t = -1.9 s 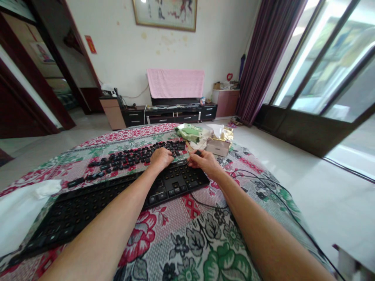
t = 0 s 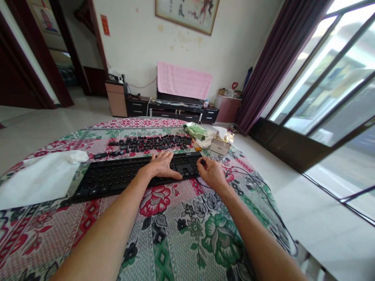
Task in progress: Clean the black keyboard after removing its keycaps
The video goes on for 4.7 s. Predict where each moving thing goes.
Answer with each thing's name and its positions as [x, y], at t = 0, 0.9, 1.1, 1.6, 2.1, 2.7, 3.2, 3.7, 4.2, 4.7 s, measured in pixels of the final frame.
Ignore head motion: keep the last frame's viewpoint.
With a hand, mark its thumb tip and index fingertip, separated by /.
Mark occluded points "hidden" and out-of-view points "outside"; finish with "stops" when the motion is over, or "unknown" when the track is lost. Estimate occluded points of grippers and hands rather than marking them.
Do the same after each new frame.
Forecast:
right hand: [199, 164]/[197, 166] [198, 159]/[199, 161] [196, 158]/[196, 161] [199, 157]/[198, 157] [201, 163]/[200, 160] [198, 160]/[198, 158] [201, 158]/[200, 157] [199, 161]/[196, 160] stops

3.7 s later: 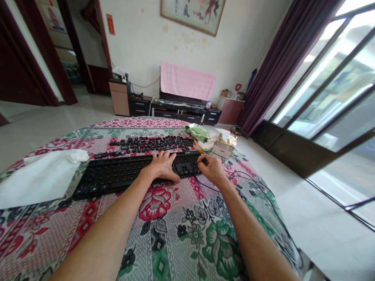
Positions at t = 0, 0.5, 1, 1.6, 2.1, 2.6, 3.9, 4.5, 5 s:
thin stick-like prying tool: [199, 162] [197, 162] [198, 162] [199, 148] [184, 158] [186, 157] [191, 159] stops
left hand: [179, 181]/[177, 156] [179, 181]/[177, 156] [179, 181]/[176, 156] [179, 181]/[175, 155] [181, 165]/[180, 163] [180, 162]/[181, 163] [180, 164]/[180, 162] [181, 164]/[180, 162] [178, 158]/[177, 159]
right hand: [201, 164]/[198, 163] [199, 163]/[196, 162] [198, 162]/[197, 160] [201, 147]/[201, 145] [185, 155]/[185, 155] [190, 153]/[187, 154] [195, 152]/[194, 152] stops

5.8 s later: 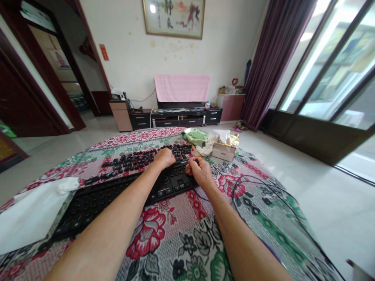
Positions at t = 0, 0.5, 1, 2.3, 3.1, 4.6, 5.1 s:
thin stick-like prying tool: [187, 168] [187, 169] [187, 172] [183, 167] [189, 166] [184, 176] [186, 175]
left hand: [173, 160]/[172, 160] [173, 160]/[174, 159] [171, 176]/[172, 174] [171, 176]/[172, 175] [175, 184]/[184, 186] [175, 187]/[180, 188] [176, 187]/[180, 188]
right hand: [190, 161]/[190, 162] [190, 162]/[190, 162] [190, 170]/[188, 170] [185, 171]/[183, 170] [190, 166]/[189, 165] [185, 180]/[184, 181] [188, 178]/[186, 177]

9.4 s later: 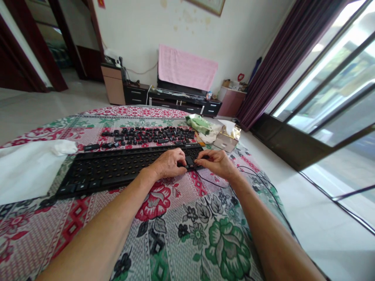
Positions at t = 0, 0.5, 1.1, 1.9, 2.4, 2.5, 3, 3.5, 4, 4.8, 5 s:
thin stick-like prying tool: [196, 162] [197, 160] [193, 161] [192, 158] [192, 157] [192, 157] [192, 159] [190, 162] [190, 160] [186, 157] [187, 158]
black keycap: [189, 160] [189, 160] [189, 160] [189, 160] [189, 160] [189, 160] [189, 160] [189, 160] [189, 160] [180, 158] [182, 159]
left hand: [184, 169]/[186, 168] [184, 169]/[186, 167] [184, 168]/[186, 167] [184, 169]/[186, 167] [183, 169]/[186, 167] [183, 169]/[186, 167] [183, 169]/[186, 167] [183, 169]/[186, 167] [183, 169]/[186, 167] [185, 164]/[186, 162] [188, 162]/[185, 163]
right hand: [198, 161]/[198, 162] [198, 158]/[199, 157] [195, 160]/[194, 161] [195, 159]/[193, 160] [194, 158]/[193, 157] [195, 159]/[193, 158] [194, 160]/[193, 159] [193, 163]/[190, 164] [191, 161]/[190, 160] [189, 153]/[191, 151] [192, 155]/[193, 154]

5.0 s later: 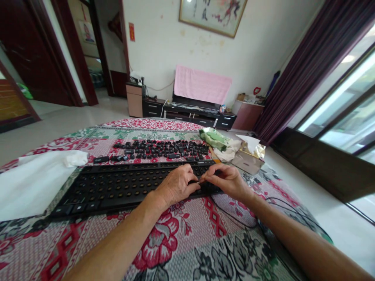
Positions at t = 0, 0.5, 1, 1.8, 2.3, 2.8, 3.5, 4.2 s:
left hand: [201, 186]/[198, 186] [192, 184]/[190, 186] [185, 159]/[183, 159] [181, 155]/[184, 156] [182, 170]/[183, 165] stops
right hand: [207, 178]/[208, 177] [205, 171]/[207, 168] [205, 170]/[207, 168] [204, 170]/[206, 169] [206, 178]/[207, 175] [204, 171]/[208, 170] [205, 176]/[208, 173] [203, 188]/[202, 188]

